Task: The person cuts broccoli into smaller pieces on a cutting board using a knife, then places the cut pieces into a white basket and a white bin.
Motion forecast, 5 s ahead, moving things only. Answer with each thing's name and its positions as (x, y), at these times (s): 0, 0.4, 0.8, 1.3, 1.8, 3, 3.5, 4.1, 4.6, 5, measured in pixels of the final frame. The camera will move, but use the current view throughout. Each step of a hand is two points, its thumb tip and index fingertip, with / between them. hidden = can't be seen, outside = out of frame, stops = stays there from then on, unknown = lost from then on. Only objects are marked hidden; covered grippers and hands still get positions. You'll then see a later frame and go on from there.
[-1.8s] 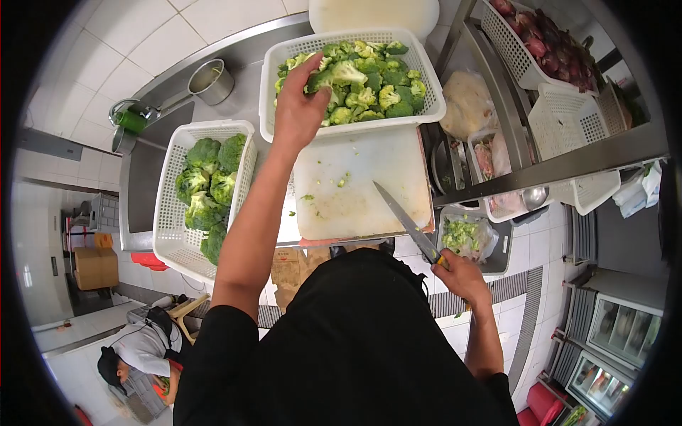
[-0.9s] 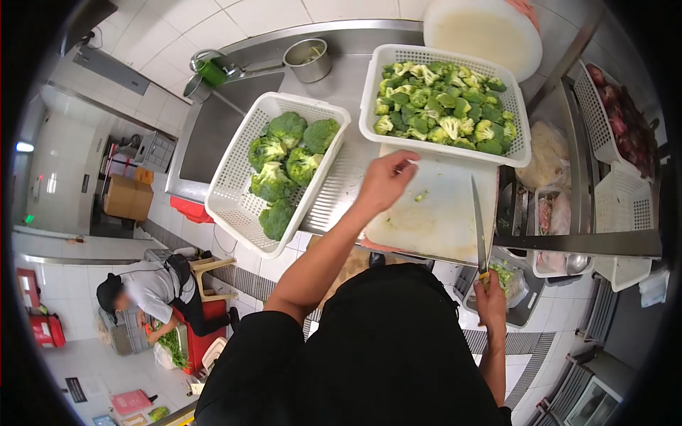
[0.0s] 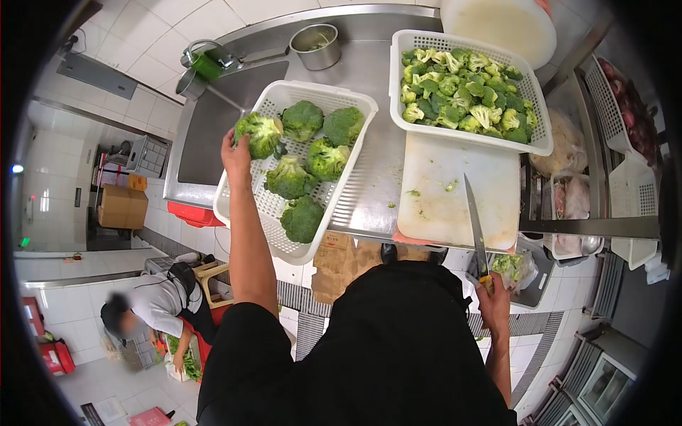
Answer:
kitchen knife with yellow handle: (478, 241) (476, 211) (464, 209) (463, 204) (467, 198) (450, 182) (445, 177) (457, 169) (463, 173) (456, 179)
broccoli head with leaves: (258, 135) (414, 181) (447, 206) (443, 199) (452, 212) (442, 207) (442, 206) (448, 206) (445, 198) (445, 192)
left hand: (245, 132)/(237, 125) (401, 173)/(401, 150) (439, 187)/(434, 166) (438, 219)/(435, 198) (445, 235)/(448, 217) (439, 220)/(428, 209) (446, 225)/(431, 213) (445, 224)/(449, 204) (435, 211)/(439, 197) (443, 207)/(437, 191)
right hand: (478, 282)/(489, 269) (473, 261)/(481, 251) (459, 250)/(466, 241) (465, 250)/(472, 239) (472, 246)/(479, 237) (460, 225)/(466, 216) (459, 219)/(463, 209) (467, 218)/(472, 207) (471, 214)/(475, 206) (465, 223)/(471, 214)

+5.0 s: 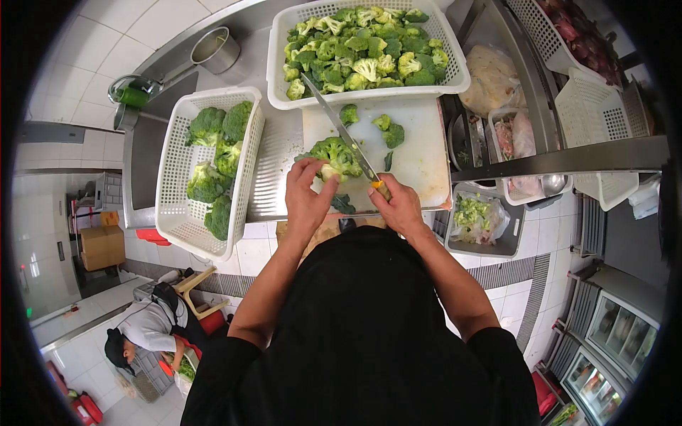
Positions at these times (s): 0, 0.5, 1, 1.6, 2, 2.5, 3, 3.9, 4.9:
kitchen knife with yellow handle: (350, 143) (337, 157) (336, 148) (340, 156) (344, 130) (343, 162) (345, 164) (349, 144) (375, 193)
broccoli head with leaves: (336, 160) (343, 165) (340, 167) (336, 167) (339, 164) (342, 169) (344, 171) (344, 171) (336, 165)
left hand: (334, 177)/(324, 162) (339, 189)/(336, 169) (334, 181)/(326, 166) (329, 184)/(322, 168) (334, 184)/(327, 175) (346, 193)/(344, 178) (344, 197)/(344, 183) (335, 188)/(327, 176) (334, 188)/(326, 167)
right hand: (370, 187)/(377, 176) (359, 180)/(365, 169) (359, 176)/(366, 165) (355, 181)/(358, 169) (366, 172)/(372, 161) (362, 183)/(365, 171) (362, 184)/(369, 174) (369, 175)/(377, 166) (391, 215)/(401, 209)

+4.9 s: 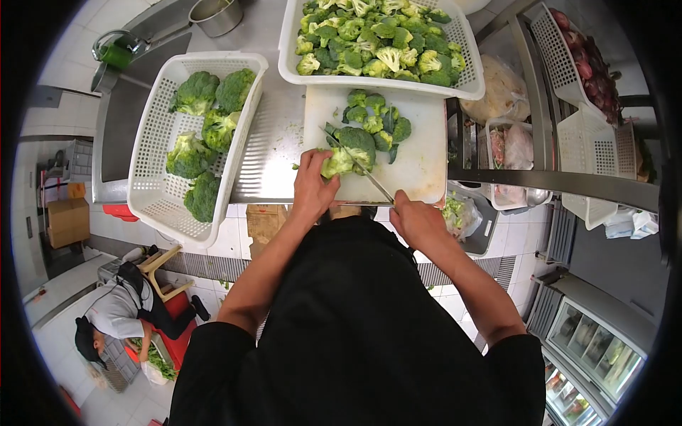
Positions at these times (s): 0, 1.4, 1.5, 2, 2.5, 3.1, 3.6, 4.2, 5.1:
kitchen knife with yellow handle: (378, 185) (461, 206) (457, 204) (455, 201) (421, 203) (477, 208) (430, 204) (439, 199) (431, 193)
broccoli head with leaves: (350, 152) (390, 155) stops
left hand: (336, 175)/(330, 152) (373, 144)/(371, 122) (383, 131)/(374, 113) (355, 101)/(355, 90) (308, 114)/(307, 114) (439, 163)/(445, 149) (397, 105)/(402, 100) (410, 139)/(429, 123) (380, 127)/(397, 97)
right hand: (393, 210)/(403, 204) (453, 250)/(458, 248) (448, 249)/(453, 248) (448, 246)/(452, 244) (435, 247)/(440, 242) (463, 243)/(462, 245) (431, 237)/(429, 242) (436, 233)/(437, 237) (432, 231)/(436, 230)

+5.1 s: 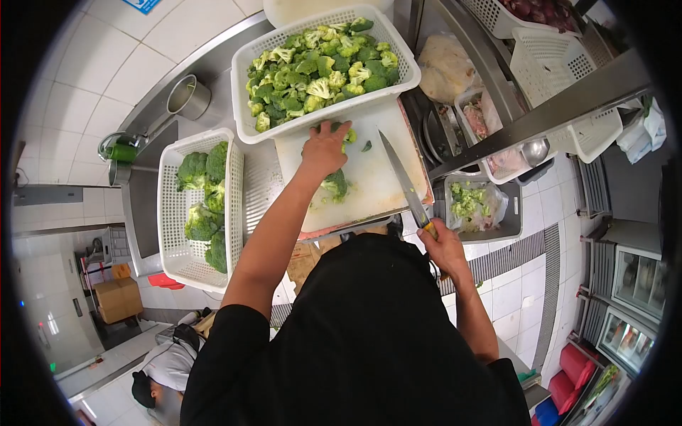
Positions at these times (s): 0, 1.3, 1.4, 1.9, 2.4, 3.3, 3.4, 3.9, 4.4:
kitchen knife with yellow handle: (409, 193) (414, 189) (416, 190) (413, 192) (389, 201) (442, 178) (435, 179) (397, 202) (389, 212)
broccoli head with leaves: (334, 183) (334, 183) (334, 183) (334, 183) (291, 160) (311, 180) (335, 176) (340, 172) (342, 169)
handful of broccoli florets: (337, 132) (308, 19) (309, 20) hidden hidden hidden hidden hidden hidden
left hand: (341, 151)/(346, 118) (316, 41)/(320, 17) (323, 58)/(322, 40) (324, 80)/(322, 58) (284, 165)/(283, 141) (301, 175)/(301, 164) (326, 168)/(329, 162) (348, 184)/(327, 161) (346, 182)/(331, 162)
right hand: (420, 229)/(429, 227) (423, 227)/(430, 227) (423, 228)/(430, 229) (421, 230)/(429, 229) (412, 237)/(419, 230) (440, 213)/(451, 207) (433, 217)/(444, 212) (415, 243)/(424, 234) (413, 250)/(423, 242)

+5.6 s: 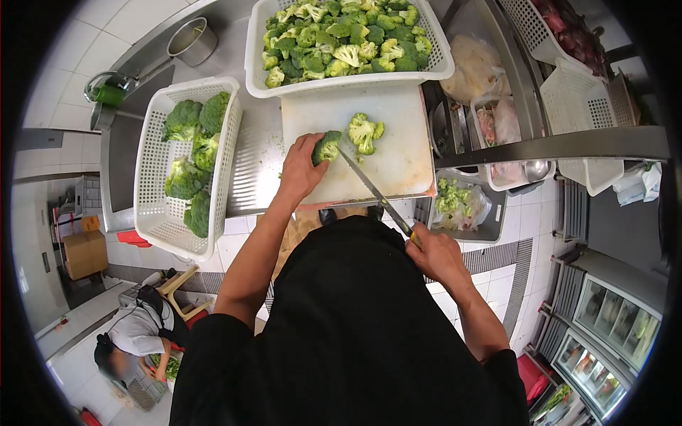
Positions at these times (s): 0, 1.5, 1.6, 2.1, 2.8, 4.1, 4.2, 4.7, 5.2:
kitchen knife with yellow handle: (384, 200) (366, 199) (363, 196) (379, 204) (397, 212) (396, 192) (395, 191) (394, 190) (375, 164)
cut broccoli chunk: (326, 148) (313, 154) (313, 153) (326, 141) (290, 56) hidden hidden hidden hidden
left hand: (325, 161)/(321, 131) (307, 163)/(310, 142) (307, 164)/(311, 144) (326, 149)/(328, 124) (298, 50)/(287, 31) (353, 143)/(348, 120) stops
right hand: (409, 239)/(418, 235) (392, 231)/(403, 224) (383, 223)/(392, 215) (414, 239)/(423, 231) (424, 254)/(433, 248) (413, 237)/(423, 229) (412, 236)/(422, 228) (408, 232)/(419, 228) (389, 201)/(397, 199)

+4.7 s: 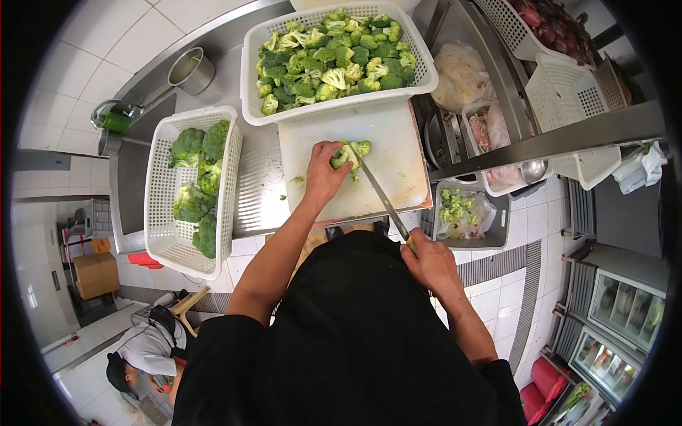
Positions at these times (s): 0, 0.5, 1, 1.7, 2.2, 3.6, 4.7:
kitchen knife with yellow handle: (388, 204) (369, 181) (402, 198) (421, 196) (422, 195) (317, 225) (345, 169)
broccoli head with leaves: (350, 155) (353, 154) (355, 151) (368, 150) hidden hidden hidden
whole broccoli head: (193, 203) (193, 203) (193, 203) (193, 203) (193, 203) (196, 206) (325, 189)
left hand: (348, 162)/(339, 143) (350, 162)/(342, 145) (339, 165)/(337, 139) (363, 158)/(369, 138) (379, 61)/(363, 27) (192, 186)/(182, 182) (315, 199)/(303, 181)
right hand: (403, 244)/(414, 239) (384, 216)/(393, 212) (415, 240)/(425, 233) (427, 237)/(436, 234) (428, 238)/(437, 234) (342, 252)/(353, 240) (367, 216)/(375, 204)

